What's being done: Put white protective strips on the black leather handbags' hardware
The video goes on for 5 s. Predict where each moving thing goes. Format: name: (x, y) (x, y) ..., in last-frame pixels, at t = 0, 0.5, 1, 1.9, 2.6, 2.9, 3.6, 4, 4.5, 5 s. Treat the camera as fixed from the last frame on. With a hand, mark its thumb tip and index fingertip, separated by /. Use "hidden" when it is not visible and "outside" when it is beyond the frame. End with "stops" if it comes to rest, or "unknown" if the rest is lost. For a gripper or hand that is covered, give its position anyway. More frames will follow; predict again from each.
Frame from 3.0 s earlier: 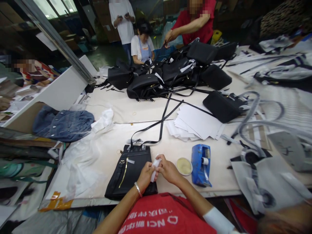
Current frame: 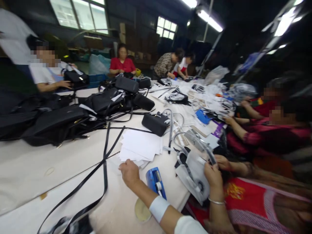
white protective strip: (122, 168) (109, 208) outside outside outside hidden outside outside outside outside
right hand: (122, 169)/(122, 169) (118, 200)/(119, 193) outside outside outside outside outside outside outside outside

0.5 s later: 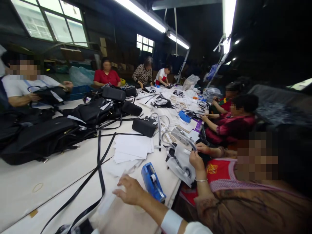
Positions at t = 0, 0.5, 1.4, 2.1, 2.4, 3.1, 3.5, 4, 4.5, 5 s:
white protective strip: (111, 197) outside outside outside outside outside outside outside outside outside
right hand: (118, 189)/(118, 184) outside outside outside outside outside outside outside outside outside

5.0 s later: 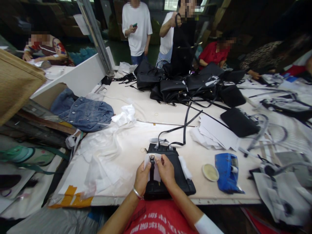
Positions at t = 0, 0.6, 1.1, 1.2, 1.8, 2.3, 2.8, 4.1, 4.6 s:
white protective strip: (153, 167) (151, 167) (152, 165) (154, 167) (156, 162) (160, 164) (163, 164) (163, 172) (168, 168)
left hand: (151, 163)/(153, 158) (151, 162)/(154, 159) (153, 161)/(156, 159) (153, 161)/(156, 160) (158, 161)/(160, 160) (160, 164)/(159, 161) (163, 172)/(167, 169) (169, 168)/(168, 168) (173, 168)/(168, 168)
right hand: (158, 159)/(158, 161) (158, 162)/(153, 158) (155, 157)/(157, 161) (156, 157)/(158, 161) (159, 157)/(162, 162) (163, 161)/(165, 166) (166, 165)/(167, 167) (169, 167)/(168, 165) (245, 191)/(240, 189)

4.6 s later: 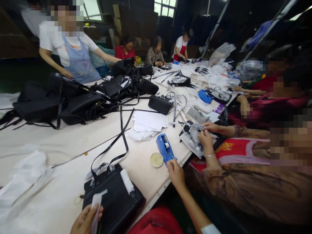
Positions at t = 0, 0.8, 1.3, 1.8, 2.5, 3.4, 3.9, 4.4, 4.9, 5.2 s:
white protective strip: (96, 209) (96, 209) (90, 220) (94, 216) (92, 219) (87, 222) (87, 220) (85, 223) (82, 222) (82, 221)
piece of clear tape: hidden (175, 162) (173, 164) (174, 163) (175, 169) (146, 178) (116, 186) (43, 220) (75, 216) (81, 211)
left hand: (99, 205)/(100, 206) (100, 203)/(99, 203) (96, 206)/(97, 206) (99, 205)/(100, 206) (97, 206)/(99, 206) (91, 209)/(97, 209) (90, 209)/(96, 211) (86, 209)/(95, 209) (82, 210)/(91, 211) (83, 211)/(92, 212)
right hand: (169, 163)/(168, 163) (176, 162)/(177, 167) (175, 164)/(176, 168) (175, 164)/(176, 168) (178, 170)/(179, 173) (147, 178)/(151, 180) (115, 188)/(121, 190) (42, 221)/(55, 219) (73, 215)/(84, 215) (81, 210)/(90, 211)

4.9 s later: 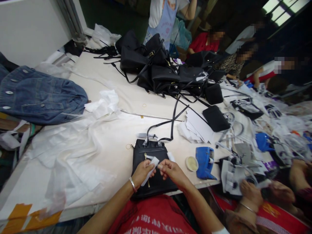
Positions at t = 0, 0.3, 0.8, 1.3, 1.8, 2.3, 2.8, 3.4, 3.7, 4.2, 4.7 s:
white protective strip: (150, 170) (150, 170) (150, 171) (149, 171) (149, 174) (153, 176) (157, 170) (157, 176) (157, 175) (157, 176) (151, 173)
left hand: (155, 163)/(155, 167) (155, 164)/(155, 168) (155, 164)/(155, 168) (154, 164)/(156, 167) (154, 170)/(156, 173) (158, 173)/(160, 172) (162, 174)/(162, 173) (162, 181)/(163, 179) (161, 181)/(161, 179) (162, 181)/(164, 173) (161, 175)/(159, 168)
right hand: (160, 165)/(161, 169) (163, 166)/(164, 170) (164, 166)/(165, 170) (162, 166)/(161, 168) (160, 164)/(155, 165) (163, 157)/(161, 153) (159, 171)/(158, 158) (159, 167)/(162, 168) (160, 169)/(163, 170) (160, 174)/(158, 172) (159, 174)/(160, 174)

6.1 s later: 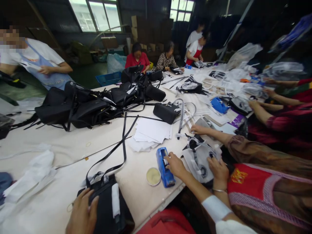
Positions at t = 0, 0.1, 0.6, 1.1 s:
left hand: (100, 199)/(97, 192) (134, 181)/(132, 173) (166, 167)/(161, 158) (165, 166)/(161, 158)
right hand: (169, 166)/(165, 158) (168, 166)/(165, 158) (169, 161)/(166, 156) (168, 158)/(165, 152)

